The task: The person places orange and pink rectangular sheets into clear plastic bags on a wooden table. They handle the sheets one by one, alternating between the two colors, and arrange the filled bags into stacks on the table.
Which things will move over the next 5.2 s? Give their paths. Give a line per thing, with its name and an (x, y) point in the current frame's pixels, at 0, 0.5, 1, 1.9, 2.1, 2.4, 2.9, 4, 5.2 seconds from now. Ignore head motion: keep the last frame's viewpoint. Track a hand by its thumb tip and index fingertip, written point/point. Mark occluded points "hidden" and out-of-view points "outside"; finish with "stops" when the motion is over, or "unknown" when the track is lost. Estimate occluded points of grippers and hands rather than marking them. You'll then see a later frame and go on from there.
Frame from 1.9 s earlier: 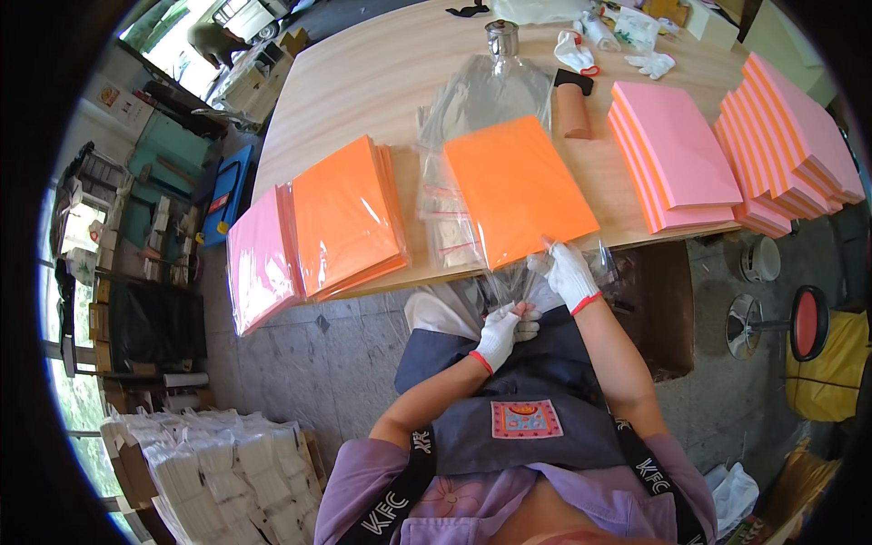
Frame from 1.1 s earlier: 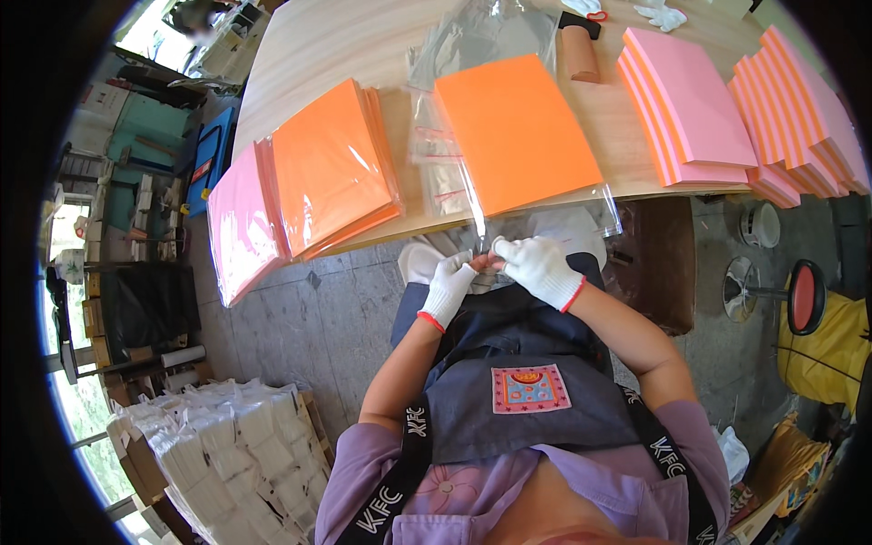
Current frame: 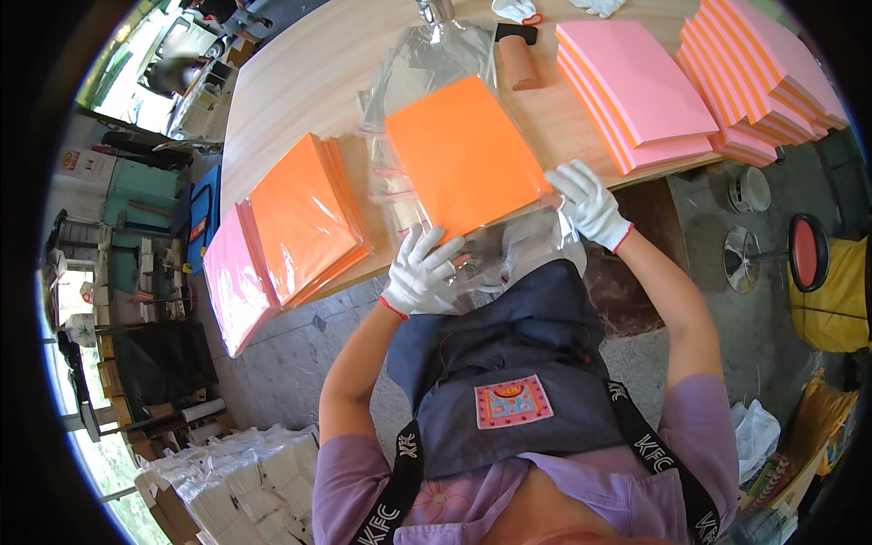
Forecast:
orange sheets in clear plastic bag: (466, 158) (475, 191) (477, 193) (475, 193) (478, 188) (445, 178) (293, 209) stops
left hand: (457, 263)/(456, 256) (425, 275)/(429, 277) (420, 275)/(403, 256) (438, 267)/(444, 272) (441, 250)/(443, 238) (404, 247)/(396, 223) (293, 270)/(278, 258) (459, 195)/(447, 170) (601, 199)/(600, 181)
right hand: (562, 206)/(552, 195) (557, 231)/(565, 232) (576, 195)/(581, 195) (562, 266)/(564, 274) (569, 218)/(553, 235) (540, 217)/(526, 205) (340, 221)/(354, 222) (647, 143)/(661, 124) (647, 136)/(662, 125)

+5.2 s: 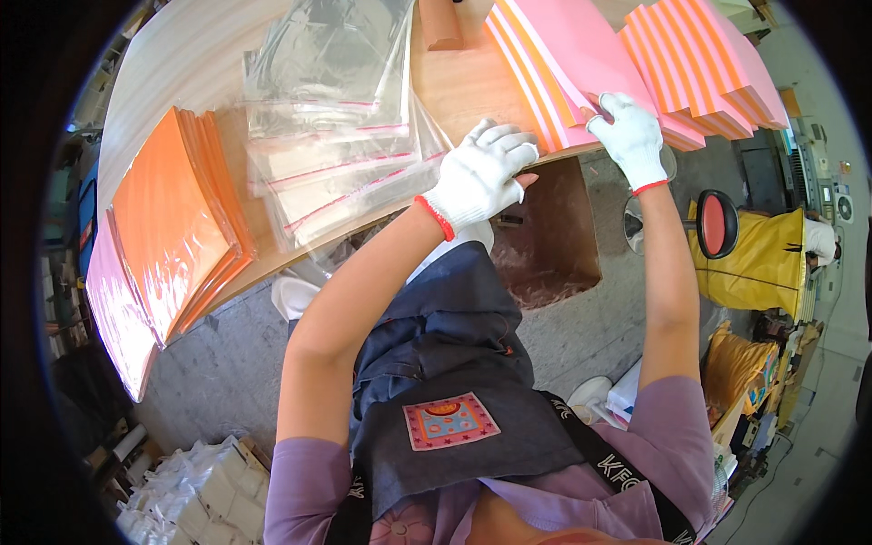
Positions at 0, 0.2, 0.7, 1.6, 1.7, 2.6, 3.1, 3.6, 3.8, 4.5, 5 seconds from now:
bundle of pink sheets: (586, 48) (584, 49) (587, 49) (602, 66) (603, 68) (606, 73) (604, 62) (574, 39) (573, 42) (476, 205) (451, 219)
clear plastic bag: hidden hidden hidden hidden hidden hidden hidden hidden hidden (324, 74) (324, 91)
left hand: (529, 180)/(529, 160) (522, 176)/(526, 150) (559, 106)/(580, 85) (550, 98)/(566, 86) (550, 99)/(565, 87) (549, 99)/(563, 83) (557, 110)/(576, 90) (563, 129)/(576, 96) (447, 221)/(438, 171) (330, 198)/(324, 191) (317, 219)/(310, 198)
right hand: (584, 114)/(601, 104) (587, 120)/(600, 105) (587, 120)/(596, 106) (593, 123)/(589, 99) (594, 124)/(589, 99) (580, 119)/(585, 97) (582, 122)/(593, 94) (637, 83)/(607, 83) (631, 89)/(615, 85) (602, 226)/(576, 204) (551, 235)/(530, 222)

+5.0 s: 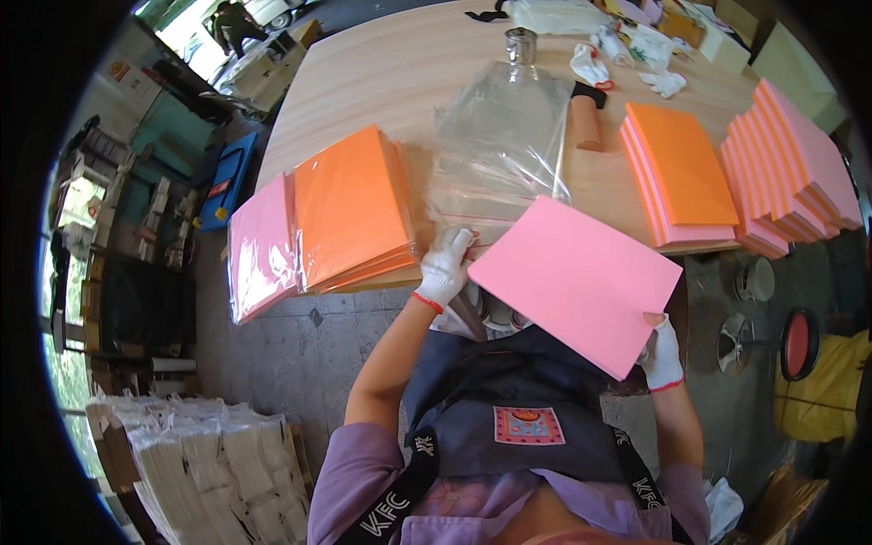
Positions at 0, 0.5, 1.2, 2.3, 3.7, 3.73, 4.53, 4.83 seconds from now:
bundle of pink sheets: (576, 282) (567, 294) (575, 273) (561, 268) (532, 200) stops
clear plastic bag: (501, 161) (506, 162) (505, 169) (506, 213) (534, 217) stops
left hand: (472, 256)/(472, 237) (470, 234)/(473, 227) (464, 248)/(467, 234) (511, 294)/(522, 288) (487, 310)/(493, 314) (485, 311)/(492, 314) (473, 309)/(472, 302) (488, 298)/(507, 280)
right hand: (647, 313)/(634, 302) (648, 324)/(630, 323) (633, 315)/(623, 311) (599, 323)/(595, 314) (505, 309)/(512, 299) (502, 312)/(510, 303) (673, 358)/(673, 354) (619, 285)/(622, 265)

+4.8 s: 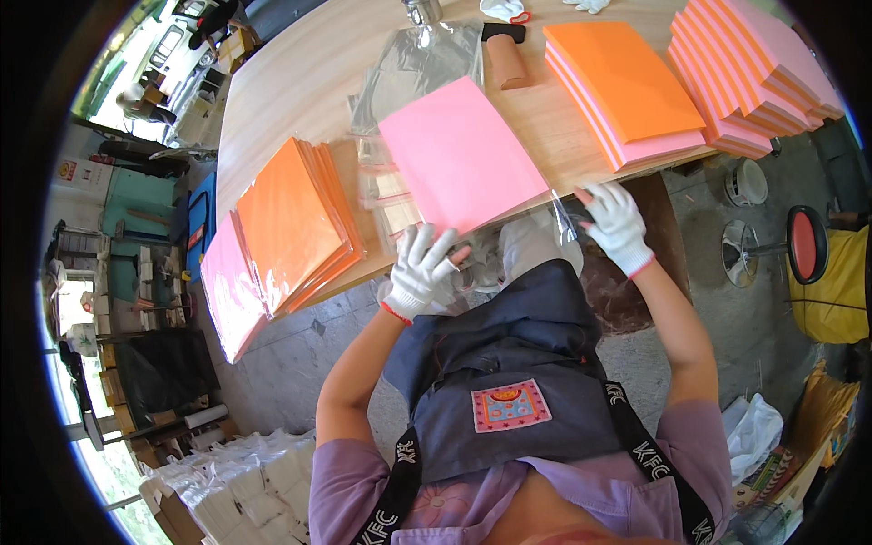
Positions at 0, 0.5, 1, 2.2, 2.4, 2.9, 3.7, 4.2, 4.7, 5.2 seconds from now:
bundle of pink sheets: (462, 157) (471, 178) (476, 192) (225, 272) (207, 296) (226, 284) stops
clear plastic bag: (470, 172) (474, 186) (476, 192) (225, 272) (207, 296) (226, 284) stops
clear plastic bag: hidden hidden hidden hidden hidden hidden hidden hidden (426, 85) (434, 125)
left hand: (448, 271)/(460, 248) (442, 284)/(443, 277) (428, 258)/(433, 253) (223, 340)/(222, 331) (215, 342)/(219, 334) (231, 340)/(218, 338) (582, 164)/(587, 155) (629, 123)/(630, 115) (395, 160)/(398, 137) (461, 207)/(438, 177)
right hand: (587, 222)/(585, 199) (558, 235)/(561, 232) (558, 212)/(560, 225) (302, 257)/(308, 248) (247, 285)/(260, 269) (445, 217)/(433, 213) (632, 145)/(636, 120) (703, 127)/(673, 132) (681, 117)/(667, 117) (683, 119)/(670, 119)

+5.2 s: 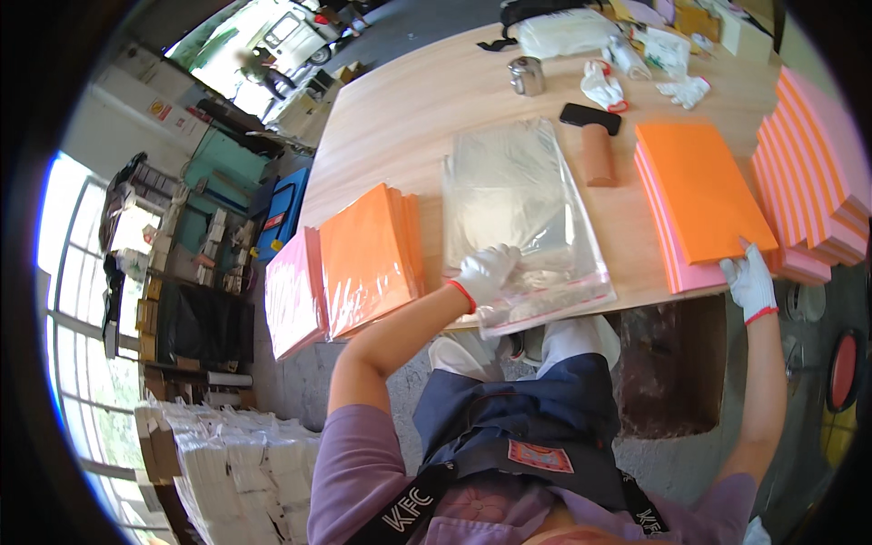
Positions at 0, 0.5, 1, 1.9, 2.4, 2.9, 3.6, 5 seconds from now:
bundle of orange sheets: (703, 189) (700, 213) (549, 348) (587, 300) (586, 301) (541, 305) (539, 253) (530, 242)
clear plastic bag: (515, 207) (527, 216) (524, 200) (522, 203) (523, 215) (529, 226) (550, 259) (542, 253)
left hand: (522, 292)/(509, 258) (492, 279)/(497, 257) (484, 249)/(490, 238) (484, 263)/(471, 246) (496, 284)/(491, 282) (510, 305)/(511, 299) (525, 361)/(530, 364) (494, 354)/(499, 358)
right hand: (749, 237)/(737, 235) (762, 260)/(753, 247) (640, 349)/(628, 334) (658, 335)/(649, 317) (654, 341)/(645, 324) (604, 344)/(601, 332) (571, 303)/(569, 295) (517, 373)/(523, 370)

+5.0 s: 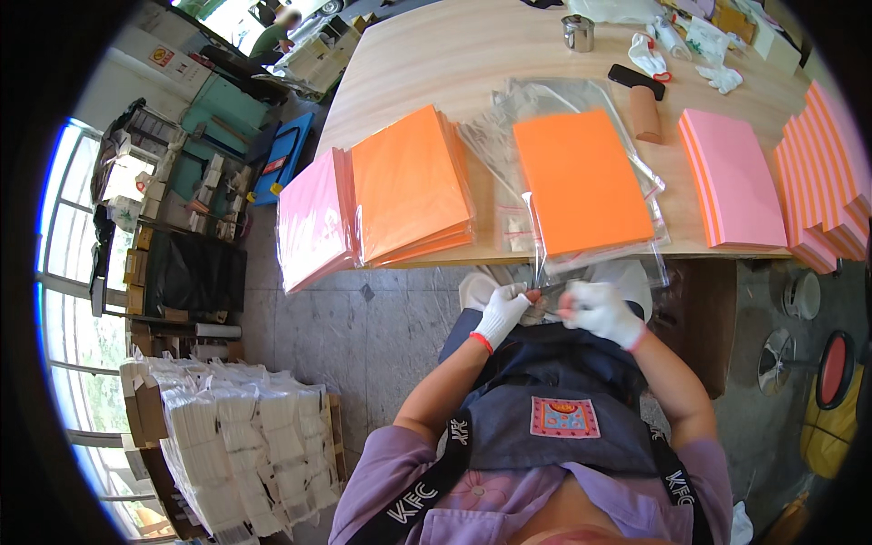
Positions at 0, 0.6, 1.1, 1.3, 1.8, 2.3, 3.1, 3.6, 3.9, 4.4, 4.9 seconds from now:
bundle of orange sheets: (582, 181) (579, 184) (581, 185) (584, 187) (581, 194) (581, 192) (581, 224) (593, 221) (571, 204) (406, 178) (413, 182)
clear plastic bag: (586, 196) (584, 198) (585, 200) (587, 202) (584, 211) (582, 207) (581, 224) (593, 221) (571, 204) (406, 178) (413, 182)
left hand: (536, 292)/(539, 298) (526, 298)/(534, 300) (526, 297)/(534, 297) (529, 297)/(533, 296) (510, 291)/(509, 279) (529, 297)/(543, 283) (518, 266)/(521, 267) (546, 275)/(531, 278) (515, 260)/(507, 260) (384, 235)/(374, 217) (378, 239)/(367, 220)
right hand: (570, 309)/(576, 307) (539, 310)/(542, 297) (539, 306)/(549, 298) (546, 313)/(555, 305) (703, 355)/(705, 349) (639, 276)/(634, 265) (648, 266)/(653, 270) (639, 270)/(644, 264) (633, 251)/(629, 235) (458, 203)/(468, 199) (723, 232)/(740, 217)

